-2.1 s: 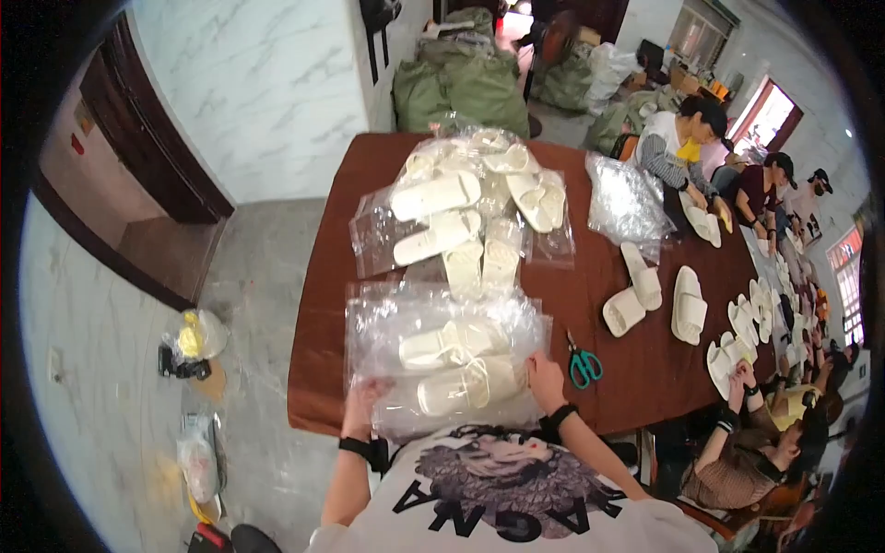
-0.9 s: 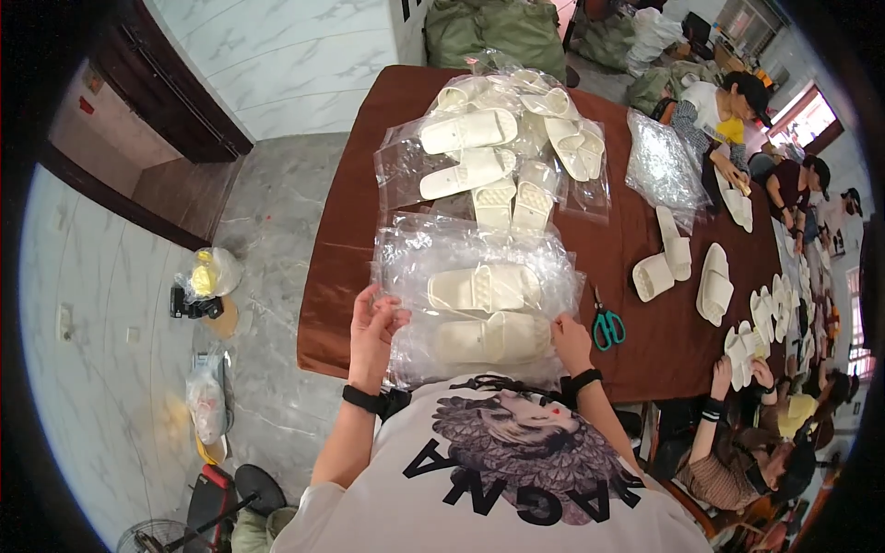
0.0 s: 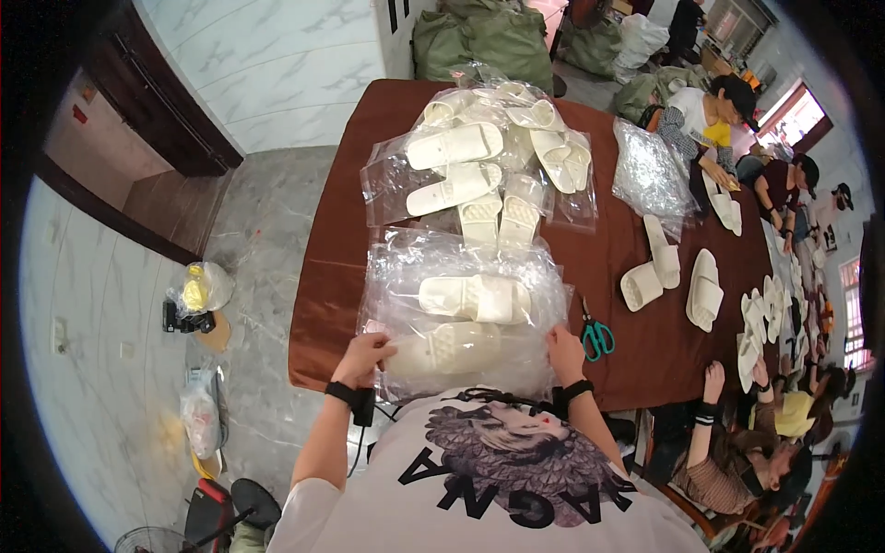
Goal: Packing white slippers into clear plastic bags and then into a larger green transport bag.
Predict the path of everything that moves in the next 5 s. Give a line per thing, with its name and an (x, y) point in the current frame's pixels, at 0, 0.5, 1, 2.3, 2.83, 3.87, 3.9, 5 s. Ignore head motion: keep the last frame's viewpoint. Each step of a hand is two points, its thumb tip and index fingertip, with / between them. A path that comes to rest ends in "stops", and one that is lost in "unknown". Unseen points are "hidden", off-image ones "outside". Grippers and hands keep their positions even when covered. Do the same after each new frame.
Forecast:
pair of white slippers: (467, 324) (341, 328) (345, 199) (670, 262) (691, 255) stops
pair of white slippers: (561, 158) (561, 158) (561, 158) (561, 158) (561, 158) (589, 206) (587, 214) (497, 256)
clear plastic bag: (567, 180) (567, 180) (567, 180) (567, 180) (567, 180) (593, 190) (591, 198) (547, 268)
left hand: (394, 350)/(392, 351) (251, 329)/(249, 329) (227, 300)/(239, 289) (439, 346)/(442, 326) (440, 347)/(444, 327) (444, 340)/(447, 324) (444, 335)/(447, 322) (442, 303)/(455, 295)
right hand: (549, 335)/(552, 337) (550, 334)/(554, 337) (551, 335)/(555, 338) (714, 294)/(708, 287) (559, 236)/(556, 230) (650, 168)/(646, 163) (653, 168)/(649, 162) (683, 305)/(680, 315)

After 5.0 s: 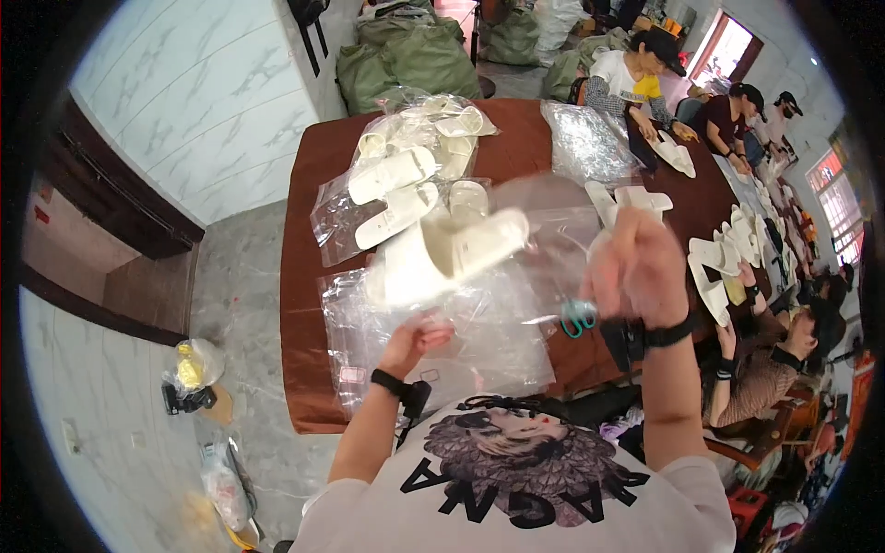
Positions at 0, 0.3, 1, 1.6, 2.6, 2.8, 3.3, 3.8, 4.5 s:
pair of white slippers: (440, 256) (454, 327) (452, 327) (468, 326) (493, 337) (481, 337) (516, 318) (531, 321) (712, 254)
clear plastic bag: (491, 256) (476, 331) (464, 329) (476, 330) (486, 337) (485, 336) (498, 326) (495, 338) (504, 325)
left hand: (419, 318)/(431, 308) (403, 336)/(400, 327) (406, 334)/(408, 330) (409, 336)/(415, 336) (411, 331)/(421, 339) (413, 332)/(422, 338) (419, 332)/(426, 341) (408, 334)/(413, 339) (416, 333)/(424, 339)
right hand: (631, 253)/(632, 264) (560, 331)/(553, 332) (498, 317)/(502, 309) (521, 315)/(520, 308) (535, 328)/(533, 308) (515, 326)/(520, 314) (557, 304)/(564, 298) (572, 301)/(571, 288) (712, 263)/(718, 266)

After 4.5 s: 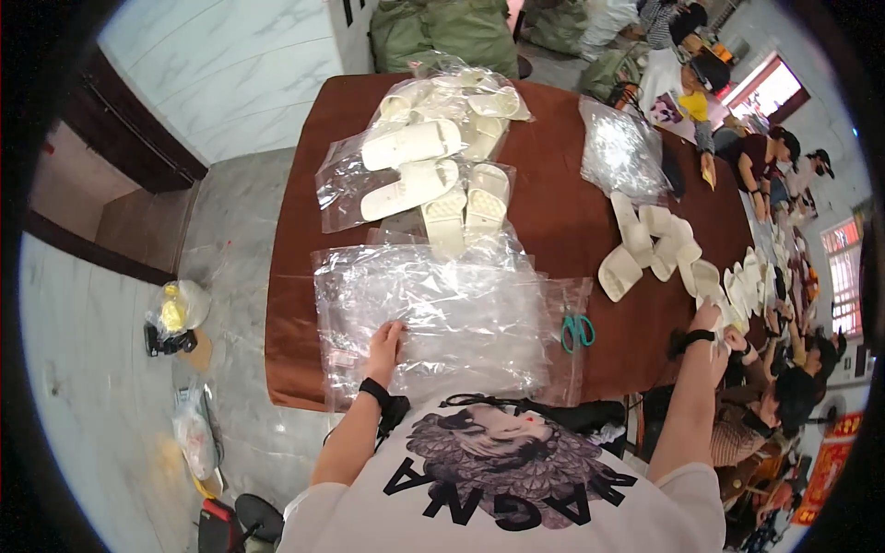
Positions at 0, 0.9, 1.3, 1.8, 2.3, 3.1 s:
pair of white slippers: (411, 167) (411, 167) (411, 167) (411, 167) (411, 167) (437, 195)
clear plastic bag: (491, 332) (474, 317) (474, 317) (474, 317) hidden hidden
clear plastic bag: (379, 178) (365, 176) (492, 137) (494, 447) (423, 330) (425, 317)
left hand: (398, 325)/(405, 332) (395, 333)/(403, 339) (393, 329)/(401, 336) (394, 331)/(402, 332) (379, 340)/(385, 335) (347, 353)/(345, 351)
right hand: (706, 296)/(711, 300) (459, 149)/(458, 151) (625, 77)/(611, 77) (599, 319)/(576, 327) (373, 311)/(366, 302) (452, 186)/(451, 188)

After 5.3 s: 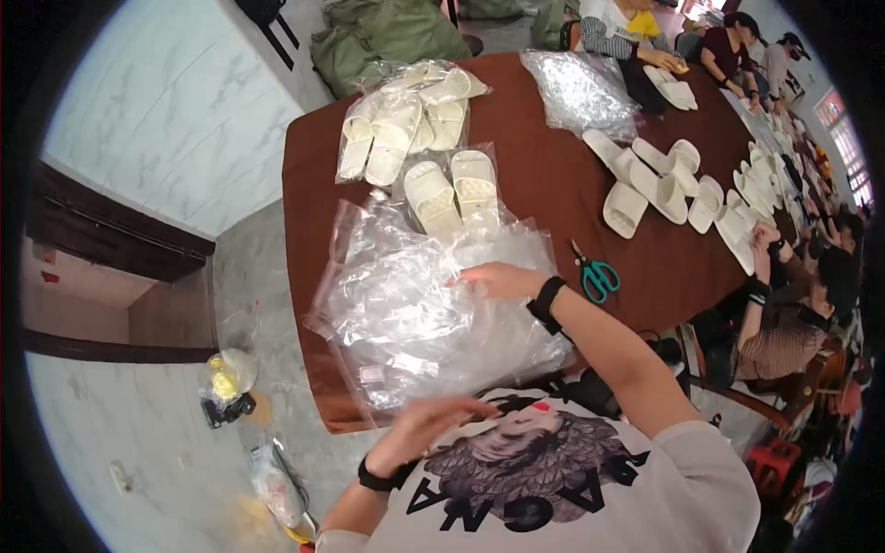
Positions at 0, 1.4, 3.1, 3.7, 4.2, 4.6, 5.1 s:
pair of white slippers: (454, 195) (454, 195) (454, 195) (454, 195) (454, 195) (451, 205) (440, 264)
stack of clear plastic bags: (436, 311) (447, 305) (569, 74) (571, 96) (562, 92) stops
clear plastic bag: (449, 207) (449, 207) (449, 207) (449, 207) (449, 207) (440, 238) (442, 299)
left hand: (470, 424)/(488, 407) (434, 344)/(429, 309) (559, 125)/(559, 122) (589, 141)/(593, 144) (401, 310)/(368, 303) (381, 288)/(373, 292) (409, 385)/(414, 387)
right hand: (481, 294)/(454, 284) (526, 302)/(560, 265) (597, 36)/(594, 20) (578, 112)/(574, 100) (538, 195)/(539, 192) (532, 258)/(540, 249) (521, 240)/(521, 229)

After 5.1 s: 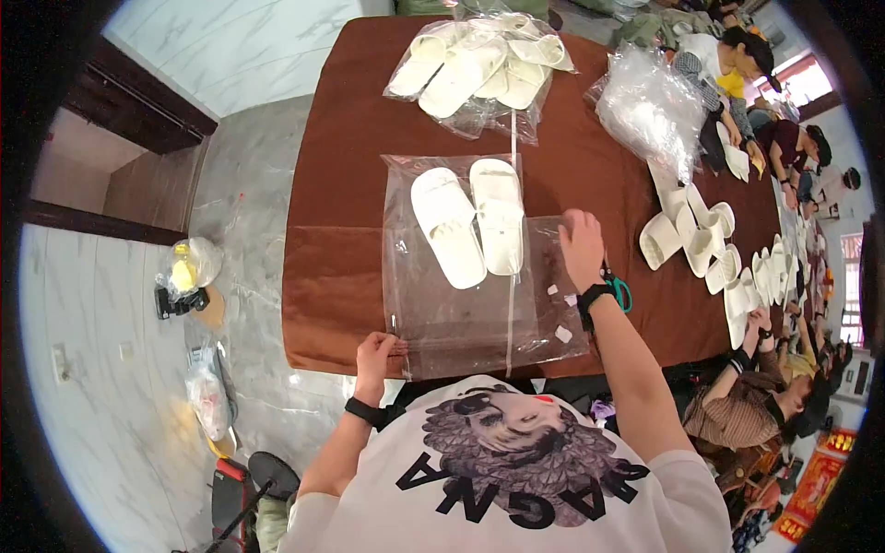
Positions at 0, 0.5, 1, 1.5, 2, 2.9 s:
pair of white slippers: (473, 221) (464, 237) (469, 284) (469, 283) (433, 238) (406, 274)
clear plastic bag: (456, 256) (433, 249) (452, 284) (453, 276) (428, 242) (395, 287)
clear plastic bag: (495, 297) (494, 314) (494, 314) (494, 314) (508, 282) (655, 109)
left hand: (392, 335)/(397, 339) (336, 307)/(342, 310) (380, 300)/(362, 285) (485, 231)/(502, 171) (404, 167)/(405, 170) (344, 255)/(326, 246)
right hand: (562, 230)/(567, 220) (482, 182)/(484, 168) (548, 271)/(549, 271) (532, 253)/(530, 244) (574, 285)/(583, 279) (713, 82)/(714, 78)

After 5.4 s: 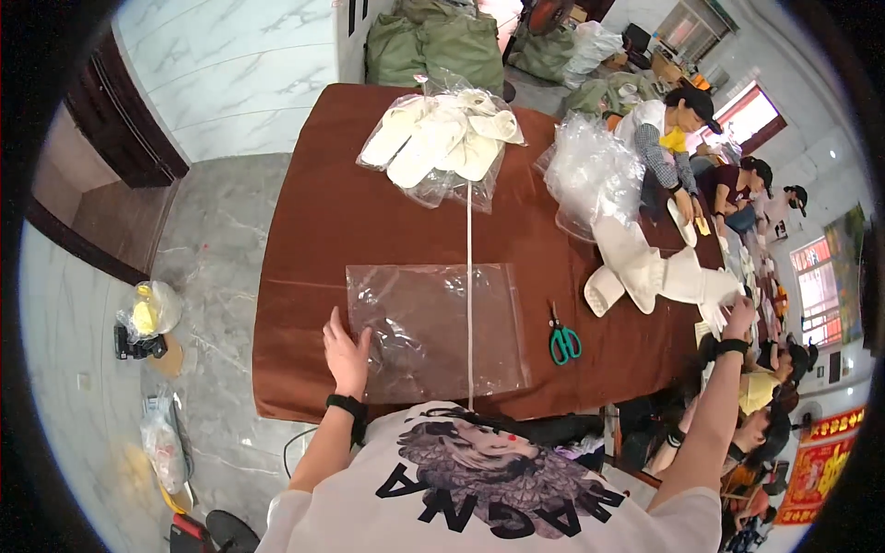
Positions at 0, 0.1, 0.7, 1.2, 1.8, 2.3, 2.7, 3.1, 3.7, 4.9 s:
pair of white slippers: (678, 276) (669, 290) (637, 266) (637, 266) (637, 266) (637, 266) (637, 266) (637, 266) (637, 266) hidden
pair of white slippers: (487, 119) (487, 119) (474, 116) (434, 99) (451, 345) (453, 344) (453, 346) (450, 347) (452, 350) (575, 333)
clear plastic bag: (492, 123) (492, 123) (477, 120) (433, 94) (462, 349) (465, 348) (461, 347) (464, 349) (459, 349) (458, 339)
left hand: (364, 336)/(342, 315) (392, 334)/(385, 302) (402, 323)/(390, 292) (402, 320)/(391, 289) (372, 336)/(377, 322) (403, 330)/(396, 324) (403, 334)/(397, 331) (401, 331)/(396, 329) (392, 328)/(387, 329) (379, 328)/(374, 329)
right hand: (728, 286)/(728, 287) (726, 277)/(731, 278) (458, 156)/(455, 142) (466, 109)/(459, 102) (537, 310)/(531, 306) (541, 356)/(534, 354) (537, 339)/(529, 334) (482, 372)/(492, 368) (493, 385)/(496, 388) (613, 318)/(608, 319)

